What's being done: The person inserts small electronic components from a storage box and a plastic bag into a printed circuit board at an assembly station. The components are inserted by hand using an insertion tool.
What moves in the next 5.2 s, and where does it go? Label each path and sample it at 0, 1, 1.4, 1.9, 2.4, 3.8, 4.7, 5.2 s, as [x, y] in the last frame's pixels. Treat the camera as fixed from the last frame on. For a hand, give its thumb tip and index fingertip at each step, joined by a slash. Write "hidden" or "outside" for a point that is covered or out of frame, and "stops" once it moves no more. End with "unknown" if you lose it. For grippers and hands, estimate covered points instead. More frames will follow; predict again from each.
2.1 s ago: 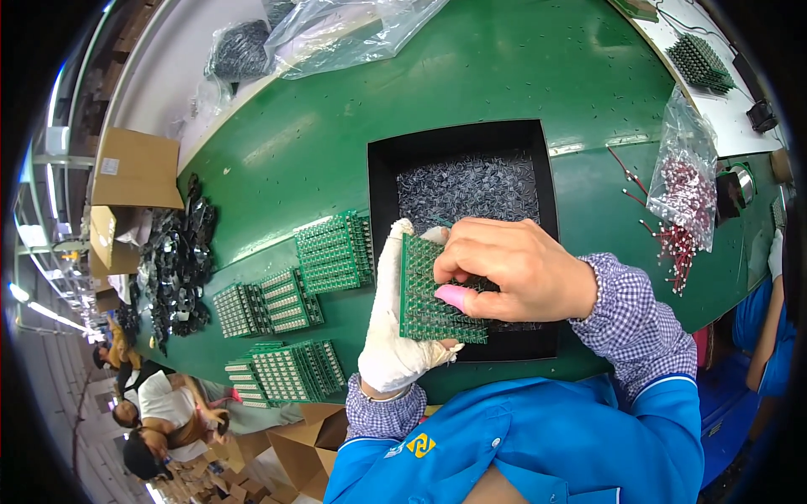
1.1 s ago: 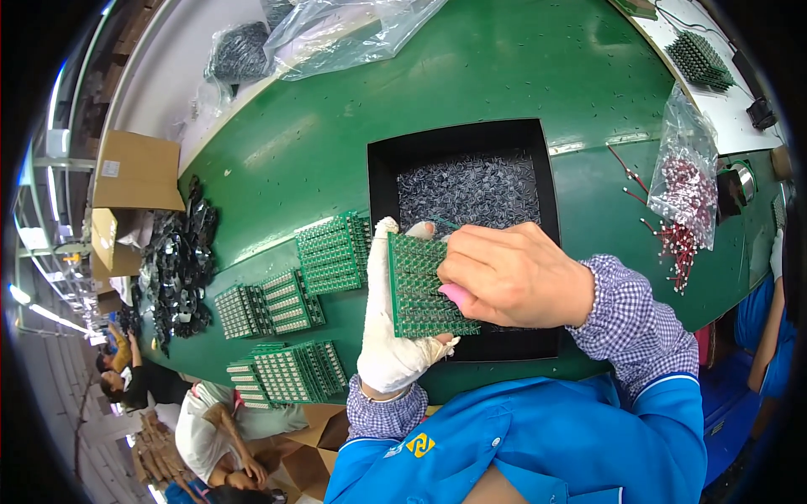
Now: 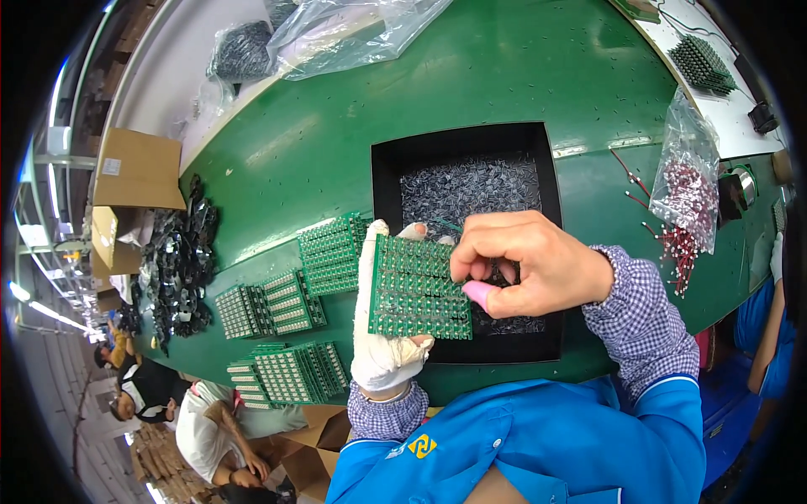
green circuit board panel: [421, 289] [432, 294] [440, 297] [442, 292] stops
left hand: [439, 348]/[375, 223] [463, 362]/[388, 227] [476, 365]/[400, 226] [478, 356]/[400, 224] [483, 365]/[412, 226] [490, 362]/[428, 231] [482, 356]/[417, 227] [478, 356]/[413, 227]
right hand: [478, 287]/[474, 276] [473, 307]/[476, 303] [478, 302]/[470, 303] [474, 301]/[472, 298] [463, 305]/[464, 303] [470, 301]/[464, 300] [461, 301]/[463, 301] [468, 298]/[475, 290]

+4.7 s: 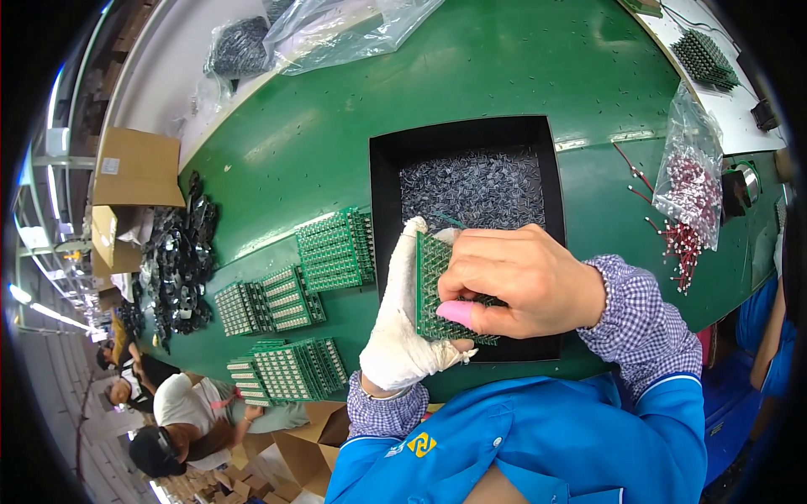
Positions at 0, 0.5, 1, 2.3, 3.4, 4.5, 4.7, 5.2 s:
green circuit board panel: [450, 290] [447, 290] [445, 286] [437, 282] [430, 281] [415, 287] [410, 282] [417, 284]
left hand: [482, 353]/[415, 223] [478, 354]/[411, 222] [480, 347]/[408, 222] [476, 341]/[395, 218] [456, 339]/[385, 217] [438, 345]/[372, 219] [437, 344]/[365, 217] [449, 340]/[361, 221]
right hand: [460, 298]/[463, 298] [467, 295]/[474, 286] [465, 297]/[471, 289] [468, 285]/[469, 286] [470, 291]/[467, 290] [482, 296]/[485, 285] [478, 310]/[483, 307] [473, 306]/[471, 306]

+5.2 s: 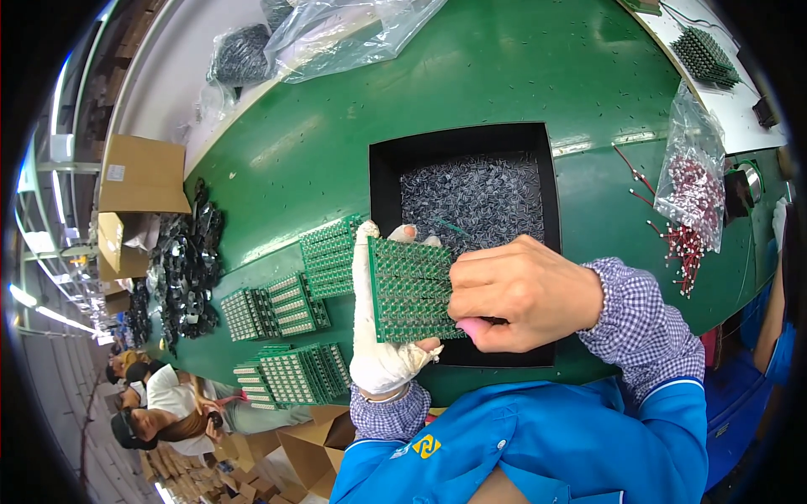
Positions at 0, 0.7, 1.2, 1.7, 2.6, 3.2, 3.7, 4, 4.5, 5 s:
green circuit board panel: [417, 291] [419, 291] [424, 290] [428, 290] [435, 291] [440, 290] [442, 273] [475, 281] [500, 256] [372, 262]
left hand: [448, 346]/[363, 229] [454, 353]/[369, 225] [457, 359]/[380, 225] [470, 349]/[381, 224] [477, 344]/[401, 226] [477, 347]/[409, 224] [460, 298]/[395, 222] [475, 312]/[442, 224] [513, 293]/[441, 202] [427, 306]/[318, 212]
right hand: [473, 312]/[470, 313] [471, 321]/[467, 317] [473, 325]/[471, 318] [471, 311]/[471, 310] [469, 311]/[462, 312] [470, 313]/[461, 310] [476, 238]/[462, 219] [478, 203]/[459, 185] [489, 186]/[444, 207] [490, 181]/[450, 195]

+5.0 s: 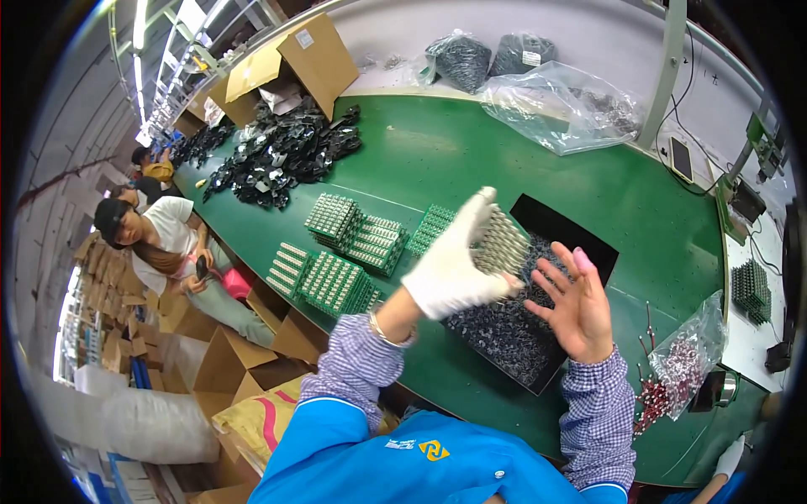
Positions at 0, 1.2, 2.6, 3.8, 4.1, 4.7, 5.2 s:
green circuit board panel: [499, 244] [446, 228] stops
green circuit board panel with connectors: [376, 239] [380, 240] [382, 241] [504, 265] [538, 272] [541, 323] [537, 308]
stack of green circuit boards: [380, 248] [383, 248] [384, 251] [494, 276] [530, 284] [527, 346] [546, 309]
left hand: [506, 291]/[485, 198] [389, 247]/[387, 191] [389, 266]/[402, 229] [529, 312]/[543, 294] [556, 328]/[561, 307] [521, 331]/[539, 308] [516, 333]/[552, 263]
right hand: [578, 256]/[549, 252] [557, 266]/[545, 255] [550, 274]/[541, 269] [618, 250]/[608, 230] [613, 251]/[603, 233] [601, 259]/[592, 244] [593, 255]/[581, 242]

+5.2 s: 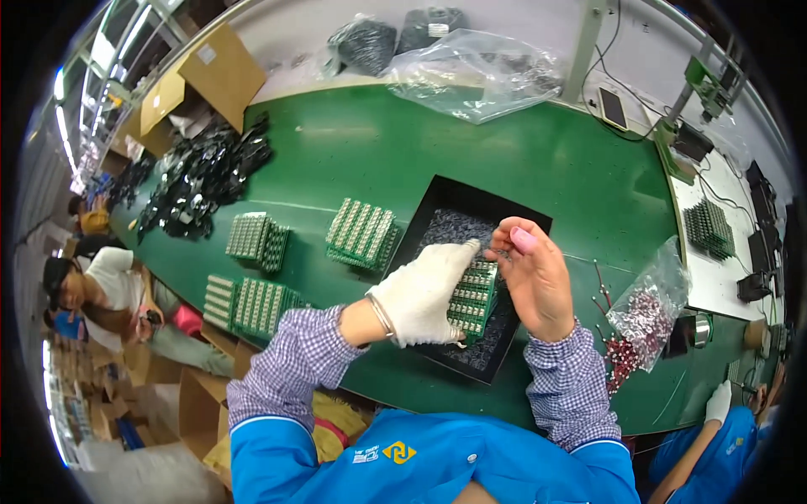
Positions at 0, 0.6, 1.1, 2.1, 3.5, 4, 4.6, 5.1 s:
green circuit board panel with connectors: [470, 296] [487, 265] [453, 280] [449, 285] [444, 270] [440, 268] [447, 290] [465, 274]
left hand: [453, 327]/[476, 249] [497, 324]/[471, 216] [467, 339]/[444, 229] [467, 328]/[438, 240] [464, 324]/[425, 225] [461, 313]/[417, 226] [462, 302]/[438, 248] [491, 306]/[453, 242]
right hand: [519, 236]/[504, 223] [502, 246]/[470, 239] [470, 268]/[467, 281] [461, 274]/[465, 290] [463, 272]/[467, 294] [463, 277]/[464, 291] [459, 287]/[464, 292] [487, 265]/[481, 283]

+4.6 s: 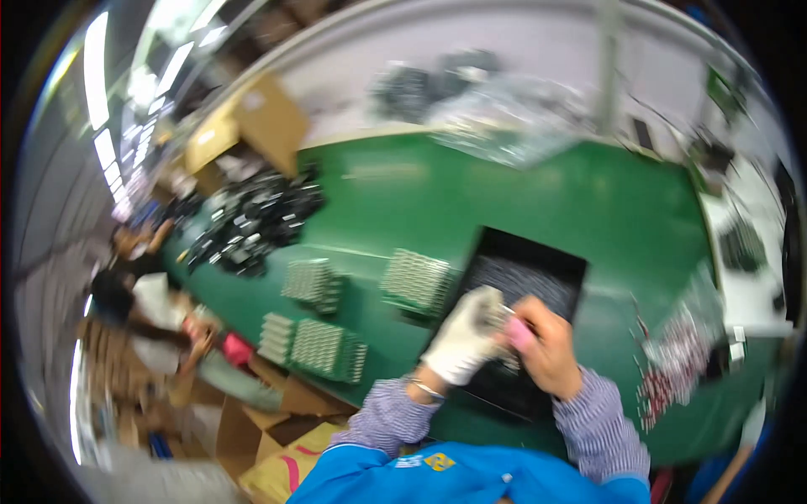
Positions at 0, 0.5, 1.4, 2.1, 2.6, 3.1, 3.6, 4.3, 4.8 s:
green circuit board panel with connectors: [503, 330] [520, 315] [519, 314] [510, 310] [502, 302] [481, 321] [495, 324] [530, 335] [513, 315]
left hand: [516, 341]/[496, 291] [542, 345]/[509, 285] [544, 345]/[513, 287] [541, 344]/[501, 278] [520, 326]/[496, 276] [498, 340]/[475, 276] [498, 360]/[486, 283] [504, 299]/[540, 323] [496, 293]/[540, 334]
right hand: [515, 328]/[518, 332] [540, 308]/[534, 324] [543, 314]/[535, 322] [533, 329]/[531, 341] [530, 331]/[527, 339] [520, 332]/[514, 337] [513, 340]/[514, 345] [521, 338]/[529, 339] [523, 338]/[526, 336]

